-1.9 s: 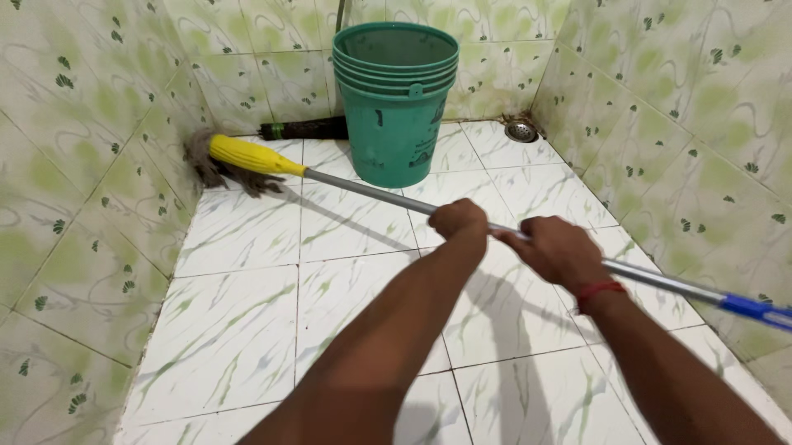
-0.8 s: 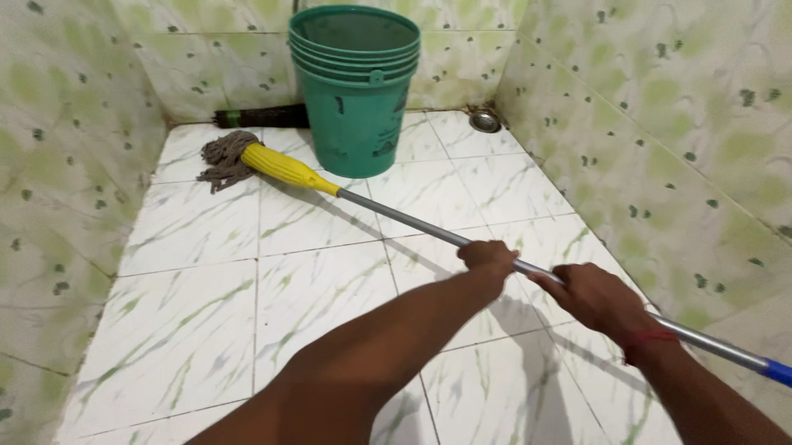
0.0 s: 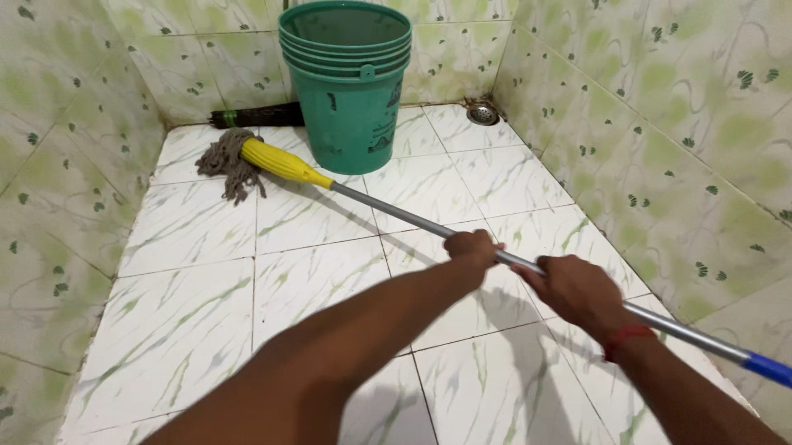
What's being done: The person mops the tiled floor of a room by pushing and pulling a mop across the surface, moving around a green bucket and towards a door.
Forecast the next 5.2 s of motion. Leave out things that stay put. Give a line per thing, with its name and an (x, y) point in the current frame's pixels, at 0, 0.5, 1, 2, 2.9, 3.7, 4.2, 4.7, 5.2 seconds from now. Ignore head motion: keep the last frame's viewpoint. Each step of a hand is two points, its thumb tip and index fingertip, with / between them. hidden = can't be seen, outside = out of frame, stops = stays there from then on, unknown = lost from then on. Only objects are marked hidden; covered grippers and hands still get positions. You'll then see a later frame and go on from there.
string mop with grey handle, yellow head and blue grip: (428, 226) (417, 226) (488, 257) (403, 212) (374, 157) (447, 139) (392, 138) (461, 128) (415, 156)
left hand: (481, 230)/(465, 243) (458, 233)/(455, 243) (540, 269)/(530, 274) (435, 216)/(432, 230) (390, 162)/(403, 165) (483, 135)/(500, 138) (412, 143)/(426, 144) (489, 130)/(505, 131) (424, 160)/(451, 161)
right hand: (518, 271)/(546, 285) (505, 272)/(527, 287) (606, 312)/(632, 314) (505, 245)/(511, 274) (470, 181)/(464, 203) (630, 108)/(622, 151) (498, 142)/(510, 174) (617, 115)/(625, 136) (502, 163)/(528, 198)

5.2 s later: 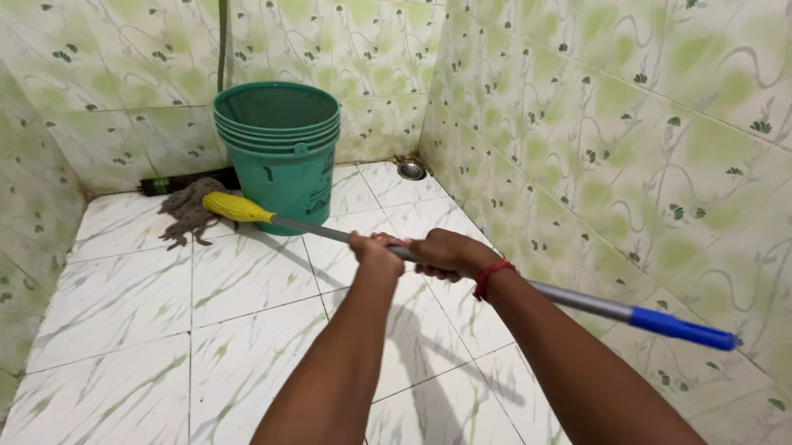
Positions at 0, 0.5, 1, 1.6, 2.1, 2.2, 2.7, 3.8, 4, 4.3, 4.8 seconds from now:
string mop with grey handle, yellow head and blue grip: (339, 236) (325, 220) (394, 215) (362, 203) (424, 232) (422, 227) (361, 216) (337, 215) (347, 211) (417, 217) (346, 201)
left hand: (351, 233)/(373, 234) (347, 213)/(358, 217) (354, 189)/(342, 178) (431, 203)/(420, 204) (510, 238)/(495, 234) (503, 234)/(490, 231) (423, 218)/(415, 219) (410, 199)/(398, 213) (417, 195)/(413, 197) (505, 191)/(491, 201) (415, 187)/(410, 193)
right hand: (405, 242)/(429, 267) (413, 203)/(393, 224) (464, 194)/(426, 200) (532, 193)/(500, 189) (615, 196)/(591, 211) (582, 194)/(565, 211) (497, 197)/(486, 212) (489, 169)/(487, 194) (507, 142)/(505, 169) (631, 121)/(625, 157) (494, 144)/(494, 173)

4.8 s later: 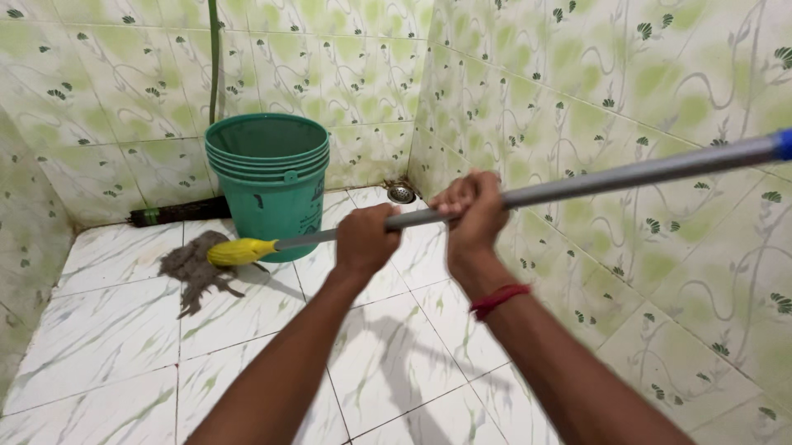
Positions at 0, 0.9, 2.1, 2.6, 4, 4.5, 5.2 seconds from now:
string mop with grey handle, yellow head and blue grip: (330, 235) (361, 240) (391, 255) (397, 274) (402, 292) (468, 275) (473, 247)
left hand: (400, 216)/(395, 222) (434, 210)/(418, 228) (473, 244)/(455, 250) (475, 265)/(459, 268) (472, 289)/(463, 290) (552, 273)/(542, 275) (562, 238)/(538, 256)
right hand: (473, 173)/(474, 201) (522, 166)/(515, 202) (588, 180)/(574, 212) (587, 203)/(582, 229) (577, 238)/(576, 254) (691, 223)/(688, 243) (697, 205)/(680, 237)

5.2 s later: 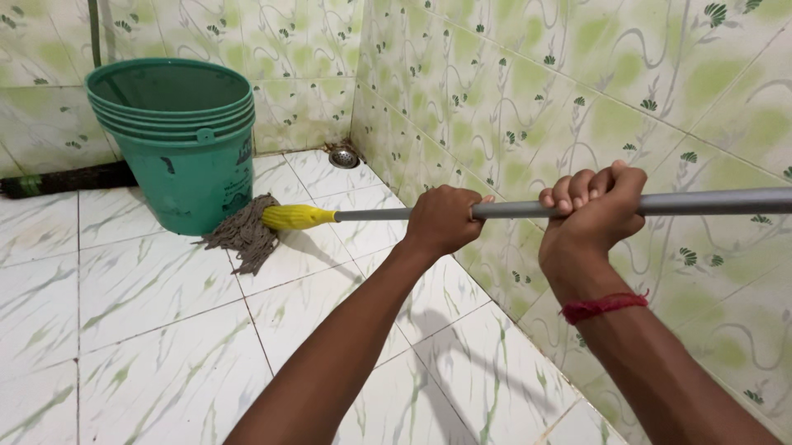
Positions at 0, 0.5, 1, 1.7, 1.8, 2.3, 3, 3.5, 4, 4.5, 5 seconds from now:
string mop with grey handle, yellow head and blue grip: (400, 214) (421, 219) (376, 205) (329, 206) (330, 220) (380, 230) (337, 226) (375, 223) (373, 214) (437, 202) (409, 218)
left hand: (493, 202)/(469, 222) (516, 204)/(495, 224) (431, 209)/(420, 201) (314, 193)/(330, 191) (321, 194)/(335, 196) (366, 210)/(371, 213) (341, 202)/(338, 209) (365, 205)/(364, 206) (361, 196)/(366, 202) (408, 192)/(414, 191) (393, 198)/(398, 201)
right hand: (622, 162)/(606, 197) (659, 161)/(640, 200) (507, 201)/(495, 226) (359, 204)/(334, 217) (343, 218)/(335, 218) (398, 235)/(399, 233) (337, 238)/(337, 231) (381, 229)/(378, 213) (382, 210)/(376, 209) (481, 179)/(464, 201) (450, 255)/(444, 268)

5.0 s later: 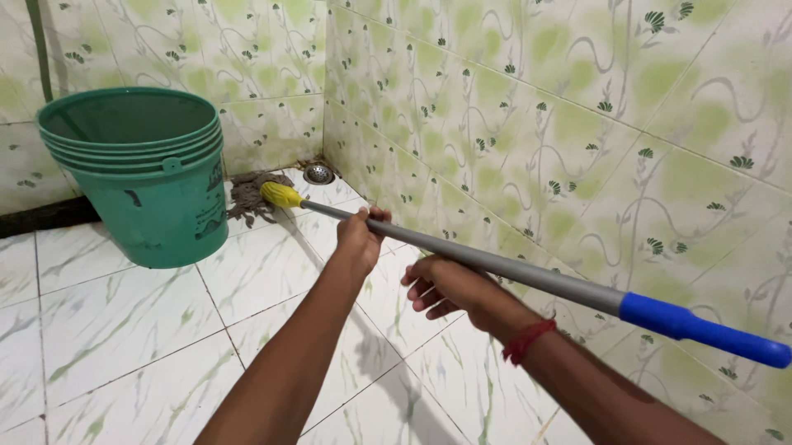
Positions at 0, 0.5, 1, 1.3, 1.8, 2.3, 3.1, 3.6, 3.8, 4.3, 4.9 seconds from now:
string mop with grey handle, yellow head and blue grip: (381, 227) (383, 250) (385, 245) (387, 239) (399, 225) (382, 208) (313, 210) (129, 226) (147, 198) (188, 141) (146, 149)
left hand: (363, 208)/(369, 211) (378, 236)/(382, 234) (416, 243)/(417, 244) (415, 238)/(420, 240) (425, 234)/(433, 234) (407, 235)/(416, 236) (356, 251)/(364, 250) (180, 276)/(201, 277) (207, 251)/(229, 246) (216, 204)/(241, 200) (193, 212)/(229, 192)
right hand: (417, 266)/(412, 280) (402, 255)/(416, 248) (455, 274)/(475, 267) (462, 264)/(482, 262) (485, 238)/(512, 241) (489, 200)/(519, 215) (446, 177)/(486, 194) (218, 188)/(256, 222) (292, 152)/(349, 176) (338, 96)/(382, 122) (229, 87)/(291, 130)

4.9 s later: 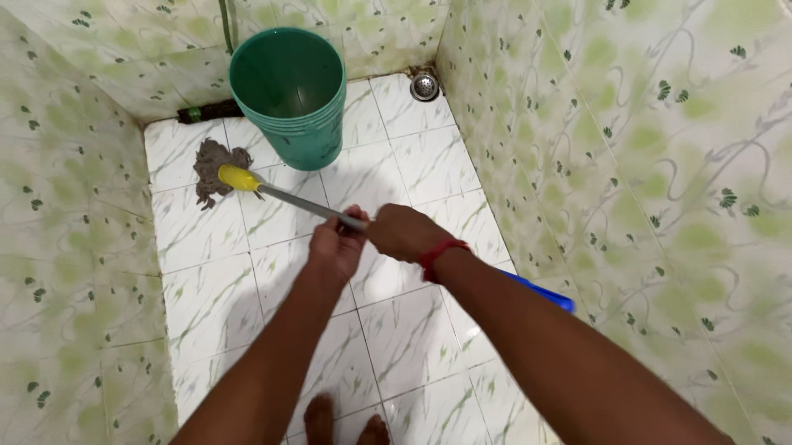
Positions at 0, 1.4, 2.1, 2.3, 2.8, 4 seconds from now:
string mop with grey handle, yellow head and blue grip: (319, 210) (345, 181) (271, 170) (286, 159) (305, 155) (302, 170)
left hand: (332, 215)/(351, 208) (363, 185)/(375, 184) (288, 185)/(297, 183) (309, 169)/(313, 167) (328, 165)/(334, 161) (320, 172)/(327, 160)
right hand: (364, 225)/(388, 243) (424, 190)/(435, 194) (329, 184)/(336, 189) (353, 164)/(356, 168) (382, 147)/(389, 152) (354, 113)/(372, 107)

